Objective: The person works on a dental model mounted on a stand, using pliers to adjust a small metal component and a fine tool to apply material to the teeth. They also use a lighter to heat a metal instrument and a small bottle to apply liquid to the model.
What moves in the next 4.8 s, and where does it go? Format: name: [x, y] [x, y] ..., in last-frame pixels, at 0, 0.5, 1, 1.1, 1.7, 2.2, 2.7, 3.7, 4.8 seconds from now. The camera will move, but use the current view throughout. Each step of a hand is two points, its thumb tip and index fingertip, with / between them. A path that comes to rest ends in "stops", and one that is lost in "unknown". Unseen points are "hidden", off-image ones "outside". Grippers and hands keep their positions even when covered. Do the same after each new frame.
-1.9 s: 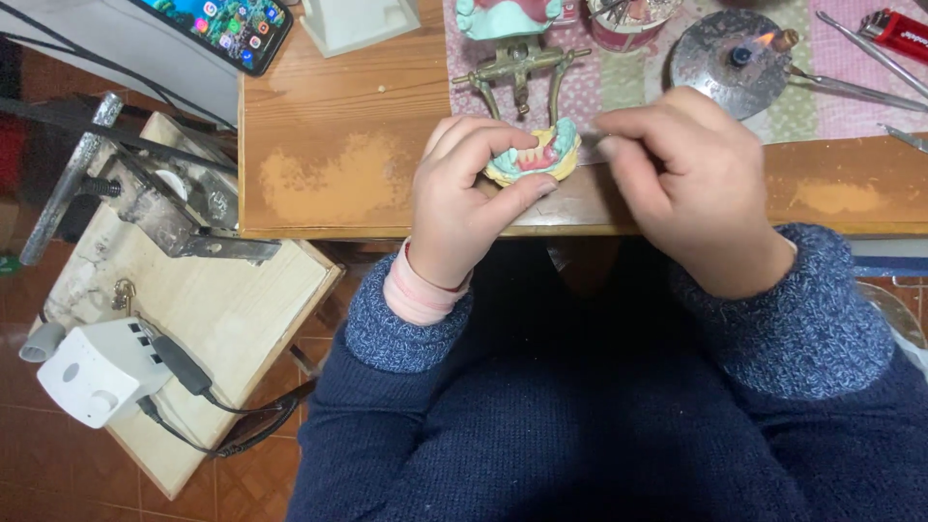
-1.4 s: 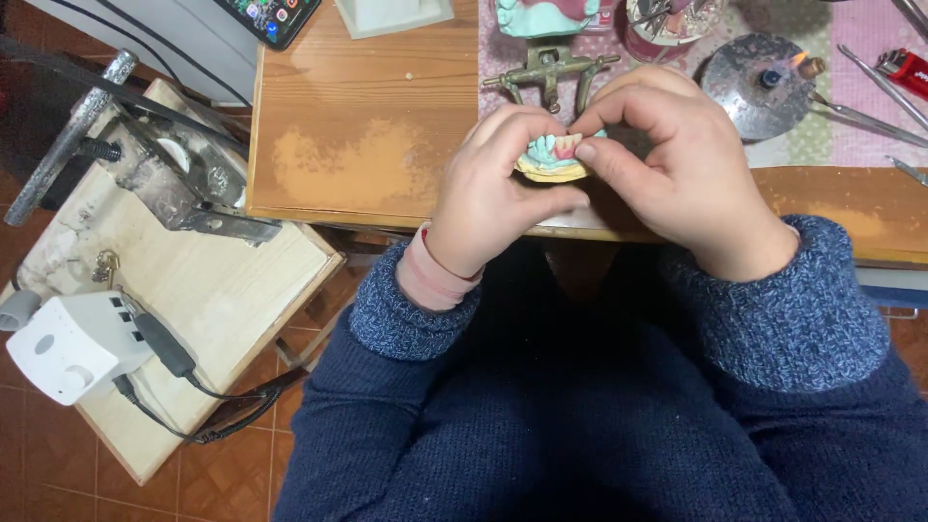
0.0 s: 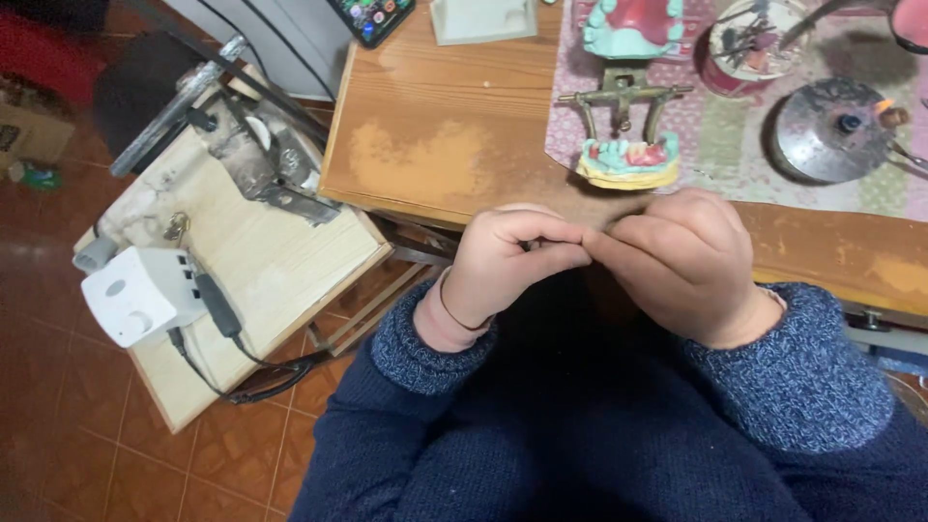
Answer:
dental model on brass articulator: [626, 157] [626, 157] [626, 157] [626, 157] [626, 157] [633, 161] [634, 171] stops
metal wax spatula: [911, 160] [911, 160] [911, 160] outside outside outside [841, 253] [706, 274] [738, 254]
small artificial tooth: [587, 241] [531, 159] [481, 86] stops
left hand: [582, 258]/[585, 239] [467, 99]/[460, 98] [458, 106]/[439, 117] [462, 121]/[439, 141] [592, 189]/[566, 110] [635, 203]/[633, 145] [645, 206]/[647, 159] [656, 203]/[662, 156] [658, 202]/[660, 157]
right hand: [605, 258]/[591, 237] [701, 234]/[698, 222] outside outside outside outside [824, 195]/[845, 188] [668, 206]/[708, 225] [694, 206]/[739, 194]

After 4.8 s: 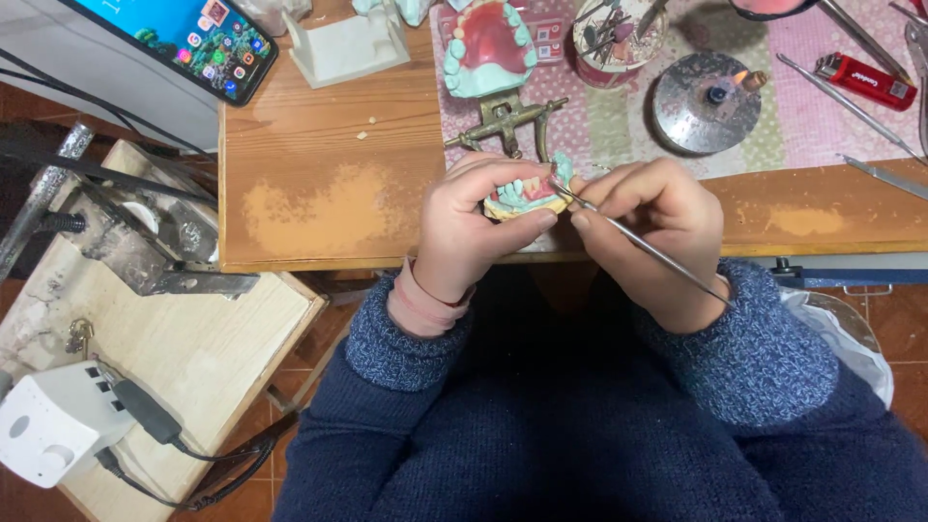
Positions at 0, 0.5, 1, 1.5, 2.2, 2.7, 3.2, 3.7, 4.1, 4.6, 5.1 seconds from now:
dental model on brass articulator: [526, 191] [529, 189] [528, 189] [525, 189] [527, 190] [522, 181] [521, 179] [515, 173] [514, 177] [499, 170] [526, 186]
metal wax spatula: [641, 242] [650, 250] [661, 236] [634, 250] [670, 218] outside outside [922, 106] [795, 132] [797, 143] [797, 143]
translucent plastic bottle with nozzle: outside outside outside outside outside outside outside outside outside outside [873, 173]
left hand: [552, 216]/[542, 174] [553, 216]/[544, 176] [552, 215]/[542, 174] [549, 212]/[539, 175] [545, 222]/[534, 178] [536, 208]/[526, 164] [536, 209]/[528, 167] [531, 205]/[518, 154] [528, 208]/[517, 161] [514, 206]/[507, 142] [546, 222]/[528, 148]
right hand: [583, 215]/[618, 197] [579, 224]/[608, 228] [581, 216]/[615, 216] [570, 226]/[611, 227] [609, 201]/[649, 193] outside outside [911, 149]/outside [806, 136]/[812, 115] outside [818, 205]/[887, 179]

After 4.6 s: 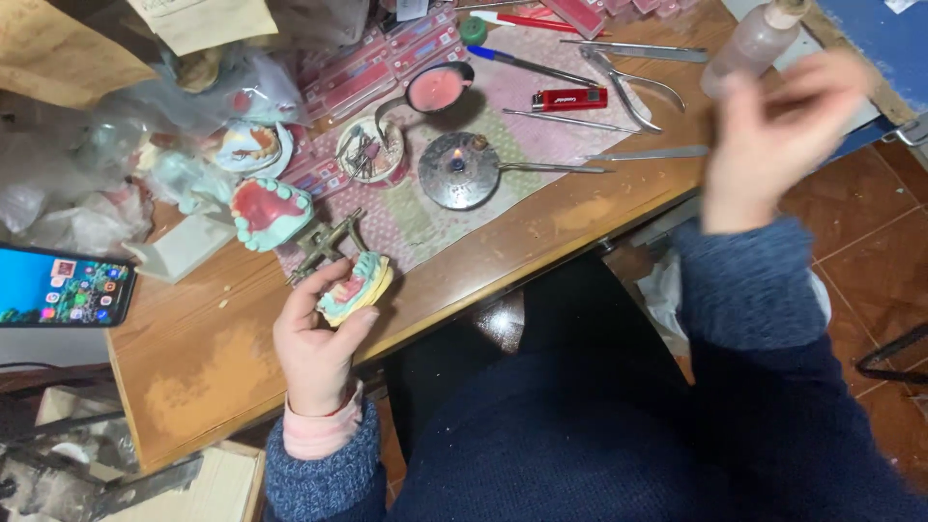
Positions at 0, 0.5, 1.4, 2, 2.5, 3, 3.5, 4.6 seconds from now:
dental model on brass articulator: [352, 287] [377, 290] [378, 293] [380, 291] [363, 286] [354, 290] [352, 296] [368, 286]
translucent plastic bottle with nozzle: [751, 48] [599, 171] [443, 305] [457, 290] [758, 62] [750, 60] hidden hidden
tiny wire clasp: hidden hidden hidden hidden hidden hidden [417, 251] [362, 296]
left hand: [373, 310]/[344, 266] [400, 312]/[358, 265] [408, 318]/[357, 262] [407, 318]/[362, 263] [386, 310]/[346, 258] [372, 312]/[323, 259] [371, 317]/[313, 264] [349, 308]/[338, 298]
right hand: [738, 91]/[790, 87] [583, 206]/[612, 169] [440, 336]/[431, 278] [455, 324]/[445, 267] [746, 76]/[772, 38] [721, 125]/[742, 109] [418, 256]/[419, 250] [373, 285]/[381, 275]

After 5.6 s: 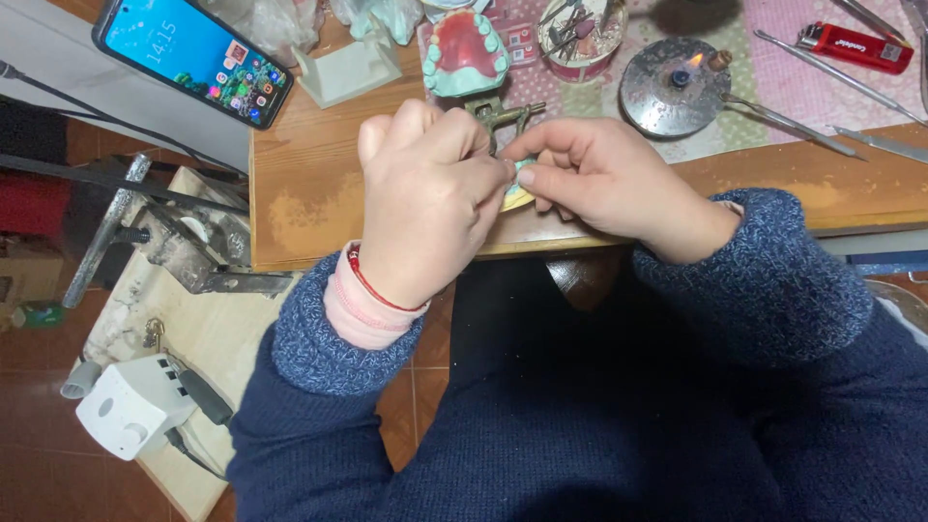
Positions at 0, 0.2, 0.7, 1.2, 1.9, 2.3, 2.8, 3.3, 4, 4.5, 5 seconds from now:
left hand: [509, 178]/[503, 184] [505, 176]/[495, 182] [507, 226]/[496, 173] stops
right hand: [529, 176]/[501, 164] [518, 179]/[506, 165] [521, 183]/[510, 174] [528, 189]/[517, 179] [526, 174]/[511, 181] [523, 179]/[517, 174] [523, 186]/[517, 176] [523, 184]/[517, 174] [519, 183]/[509, 171] [524, 186]/[510, 177] [521, 182]/[514, 178]

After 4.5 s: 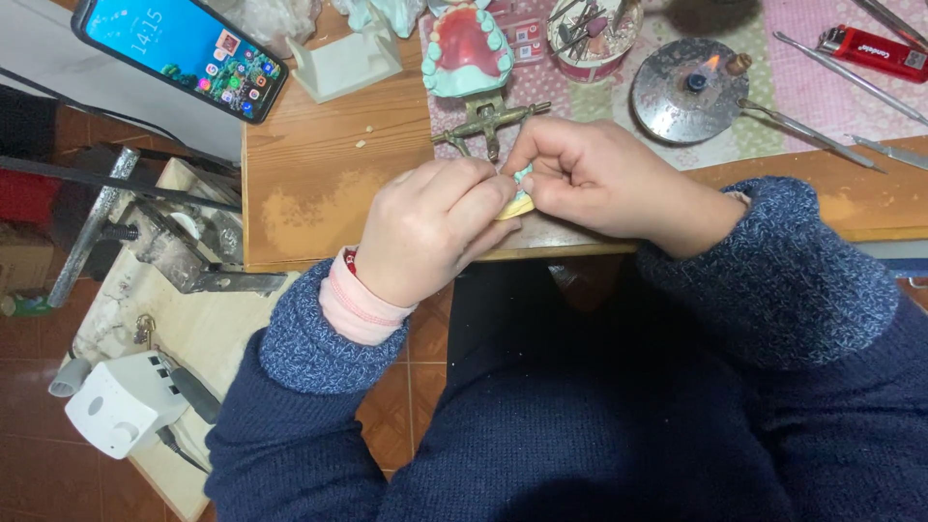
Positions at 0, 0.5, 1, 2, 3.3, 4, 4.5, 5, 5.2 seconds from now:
tiny wire clasp: [518, 177] [515, 173] [513, 175] [512, 173] [643, 133] [556, 179] [550, 189] [557, 210] [487, 199]
left hand: [514, 221]/[508, 183] [512, 223]/[508, 178] [514, 229]/[501, 189] [511, 219]/[495, 188] [517, 233]/[486, 150] [548, 225]/[510, 166] [541, 209]/[536, 188] [542, 218]/[535, 202] [414, 205]/[409, 199]
right hand: [531, 186]/[517, 176] [528, 181]/[521, 176] [531, 184]/[520, 175] [525, 183]/[516, 173] [649, 149]/[656, 144] [564, 192]/[565, 162] [560, 198]/[563, 179] [568, 205]/[578, 203] [696, 157]/[702, 149]

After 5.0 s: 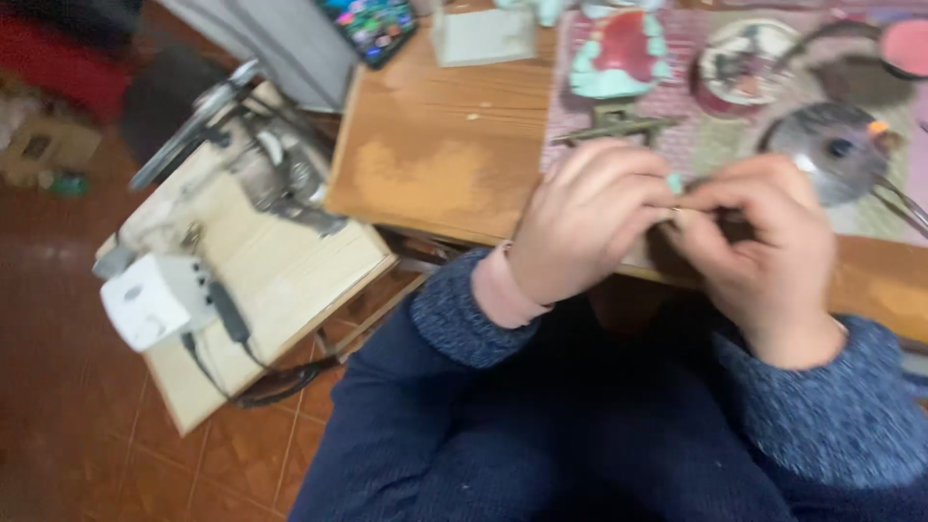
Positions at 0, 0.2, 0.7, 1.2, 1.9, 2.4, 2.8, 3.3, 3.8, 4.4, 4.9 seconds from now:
dental model on brass articulator: [645, 167] [645, 167] [645, 167] [645, 167] [645, 167] [630, 185] [630, 186] [627, 189] [625, 187] stops
metal wax spatula: [902, 206] [915, 203] outside outside outside outside outside outside outside [876, 231] [687, 262]
tiny wire clasp: [674, 209] [597, 182] [467, 135] [468, 144] hidden hidden hidden hidden hidden hidden hidden
left hand: [663, 211]/[664, 193] [530, 168]/[530, 160] [463, 141]/[454, 146] [462, 149]/[439, 162] [582, 212]/[572, 125] [608, 230]/[604, 144] [608, 230]/[604, 145] [611, 235]/[615, 148] [609, 229]/[613, 158] stops
right hand: [679, 209]/[693, 208] [812, 197]/[822, 191] outside outside outside outside outside outside outside [880, 209]/[839, 206] [674, 271]/[671, 247]

